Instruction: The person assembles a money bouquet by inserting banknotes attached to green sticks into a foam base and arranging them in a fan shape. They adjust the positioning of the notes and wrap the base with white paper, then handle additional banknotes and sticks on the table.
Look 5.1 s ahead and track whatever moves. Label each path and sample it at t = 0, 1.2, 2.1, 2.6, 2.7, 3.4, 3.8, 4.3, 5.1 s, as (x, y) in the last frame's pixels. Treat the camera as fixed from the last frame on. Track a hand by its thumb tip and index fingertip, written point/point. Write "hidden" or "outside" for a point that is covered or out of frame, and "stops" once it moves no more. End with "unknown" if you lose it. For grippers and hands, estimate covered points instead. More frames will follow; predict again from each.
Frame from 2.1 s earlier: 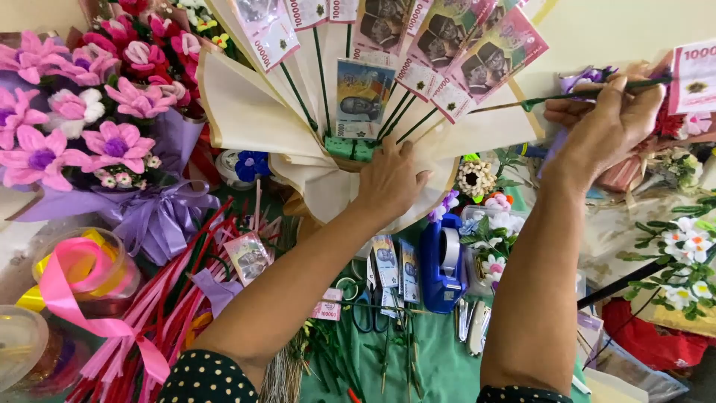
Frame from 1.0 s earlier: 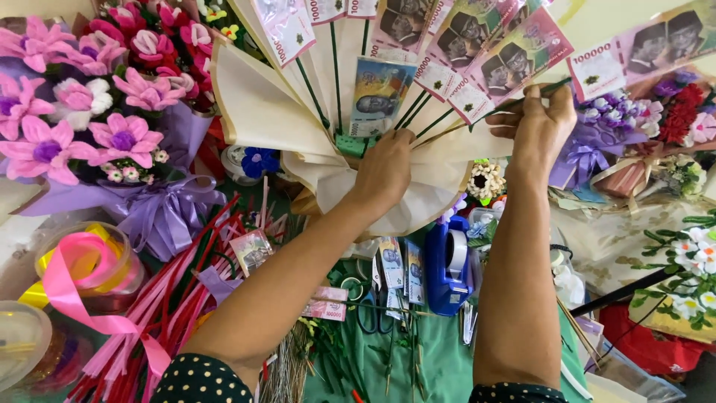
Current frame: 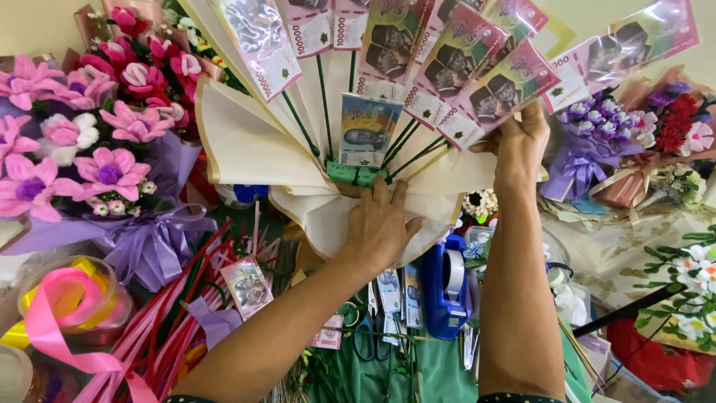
pink banknote on green stick: (621, 50) (591, 39) (568, 43) (563, 52) (561, 54) (556, 58) (553, 59) (536, 52) (507, 41)
right hand: (504, 111)/(506, 102) (486, 106)/(484, 102) (463, 122)/(450, 115) (460, 137)/(450, 140) (455, 141)/(448, 148) (441, 140)/(438, 166) (436, 143)/(433, 171) (429, 155)/(426, 157) (519, 121)/(545, 104)

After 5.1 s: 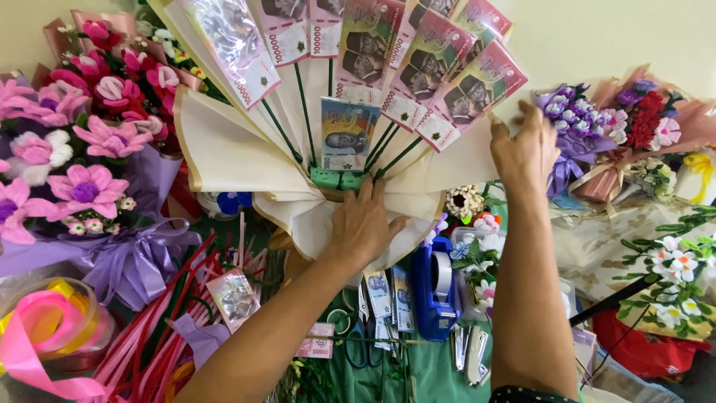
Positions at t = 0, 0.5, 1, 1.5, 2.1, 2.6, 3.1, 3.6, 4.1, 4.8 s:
pink banknote on green stick: (481, 47) (481, 47) (480, 46) (479, 48) (471, 26) (476, 28) stops
left hand: (408, 215)/(380, 180) (406, 218)/(382, 181) (406, 219)/(380, 181) (409, 221)/(380, 179) (396, 240)/(375, 188) (285, 369)/(276, 375) (222, 384)/(219, 349) (273, 197)/(275, 190) (290, 159)/(286, 167) (303, 143)/(303, 156)
right hand: (495, 124)/(519, 106) (521, 89)/(533, 73) (515, 98)/(515, 95) (512, 95)/(509, 89) (505, 6)/outside outside unknown

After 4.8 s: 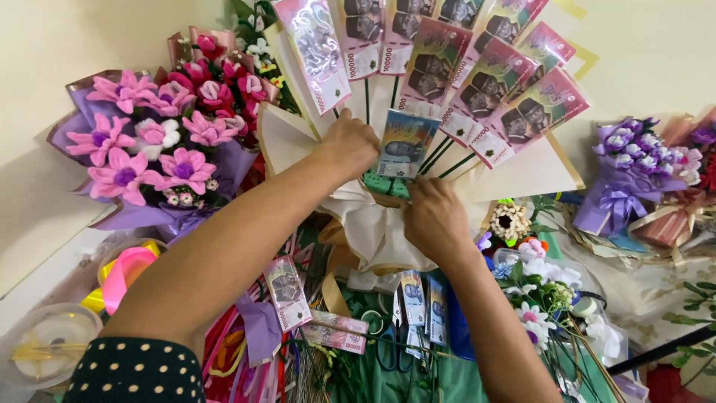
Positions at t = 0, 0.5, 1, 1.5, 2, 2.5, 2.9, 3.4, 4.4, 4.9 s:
pink banknote on green stick: (335, 332) (335, 332) (335, 332) (335, 332) (335, 332) (335, 332) (335, 332) (366, 321) (140, 138) (306, 48)
pink banknote on green stick: (317, 53) (315, 57) (322, 56) (321, 62) (330, 74) (335, 97) stops
left hand: (365, 147)/(362, 158) (369, 152)/(367, 159) (372, 155)/(367, 161) (372, 161)/(365, 170) (364, 156)/(358, 161) (294, 276)/(278, 274) (310, 388)/(313, 366) (325, 391)/(316, 363) (266, 230)/(266, 233) (331, 79)/(328, 84)
right hand: (407, 206)/(408, 186) (387, 202)/(395, 189) (387, 203)/(396, 192) (387, 204)/(395, 191) (390, 201)/(400, 192) (403, 245)/(400, 241) (390, 357)/(391, 340) (422, 354)/(427, 354) (364, 346)/(355, 324) (392, 350)/(380, 336)

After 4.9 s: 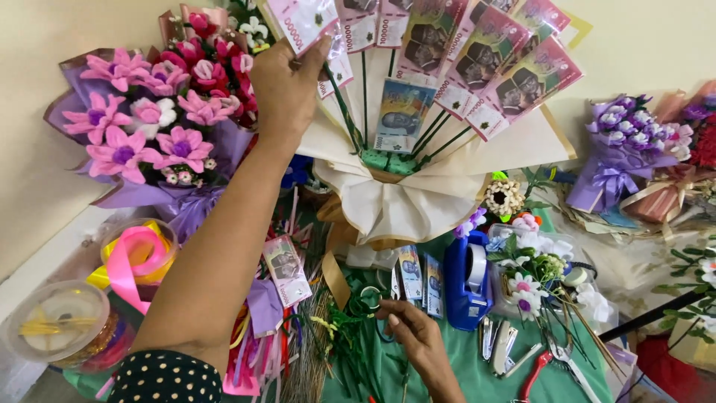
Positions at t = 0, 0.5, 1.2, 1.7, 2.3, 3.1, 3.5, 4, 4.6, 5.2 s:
pink banknote on green stick: (300, 13) (294, 11) (284, 21) (341, 11) (349, 10) (354, 22) (357, 43) (357, 50) (346, 48) (348, 51)
left hand: (326, 43)/(323, 50) (328, 59)/(327, 52) (316, 60)/(316, 61) (358, 57)/(353, 51) (367, 67)/(357, 71) (363, 79)/(357, 87) (368, 98)/(358, 109) (365, 105)/(352, 110) (363, 105)/(349, 117) (391, 189)/(366, 177)
right hand: (391, 314)/(379, 303) (458, 271)/(479, 232) (450, 253)/(477, 212) (441, 258)/(455, 220) (458, 231)/(461, 204) (392, 187)/(390, 178) (389, 189)/(391, 178) (383, 192)/(393, 177) (387, 186)/(390, 175) (421, 147)/(413, 148)

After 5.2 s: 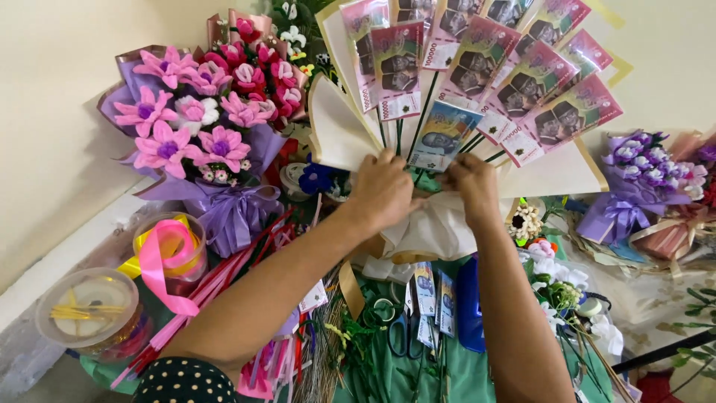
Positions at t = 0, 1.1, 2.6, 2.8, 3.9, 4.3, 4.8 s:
pink banknote on green stick: (473, 68) (482, 70) outside outside (477, 11) (477, 13) (474, 20)
left hand: (425, 203)/(400, 189) (439, 225)/(405, 194) (431, 229)/(404, 202) (438, 232)/(403, 201) (435, 227)/(409, 185) stops
right hand: (453, 164)/(444, 165) (430, 153)/(435, 130) (470, 87)/(481, 96) (514, 49)/(503, 71) (425, 100)/(434, 120) (417, 109)/(430, 127) (406, 114)/(427, 134)

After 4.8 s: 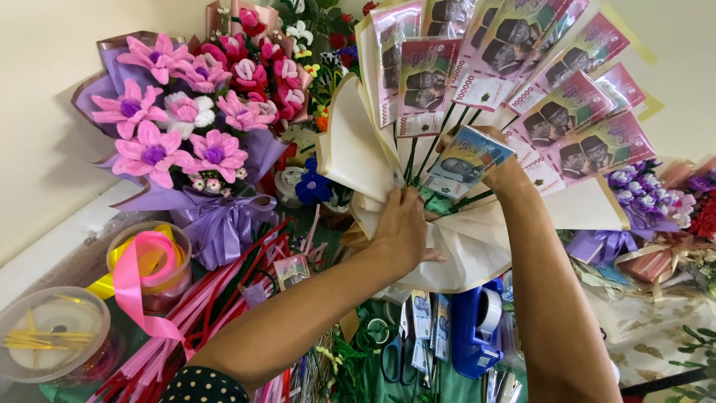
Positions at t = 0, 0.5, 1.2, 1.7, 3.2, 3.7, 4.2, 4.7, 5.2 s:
pink banknote on green stick: (509, 43) (494, 54) (477, 63) (467, 71) (462, 95) stops
pink banknote on green stick: (292, 272) (292, 272) (292, 272) (292, 272) (292, 272) (292, 272) (296, 295) (301, 317) outside
left hand: (443, 258)/(413, 219) (442, 258)/(409, 224) (443, 258)/(410, 224) (443, 259)/(407, 226) (442, 257)/(411, 219) (445, 255)/(410, 219) (424, 230)/(413, 223) (412, 222)/(408, 210) (422, 234)/(413, 208)
right hand: (423, 136)/(443, 160) (422, 149)/(437, 166) (418, 158)/(431, 171) (411, 163)/(424, 176) (470, 189)/(472, 180) (473, 180)/(467, 180) (356, 320)/(356, 316) (315, 344)/(314, 339) (621, 299)/(606, 313)

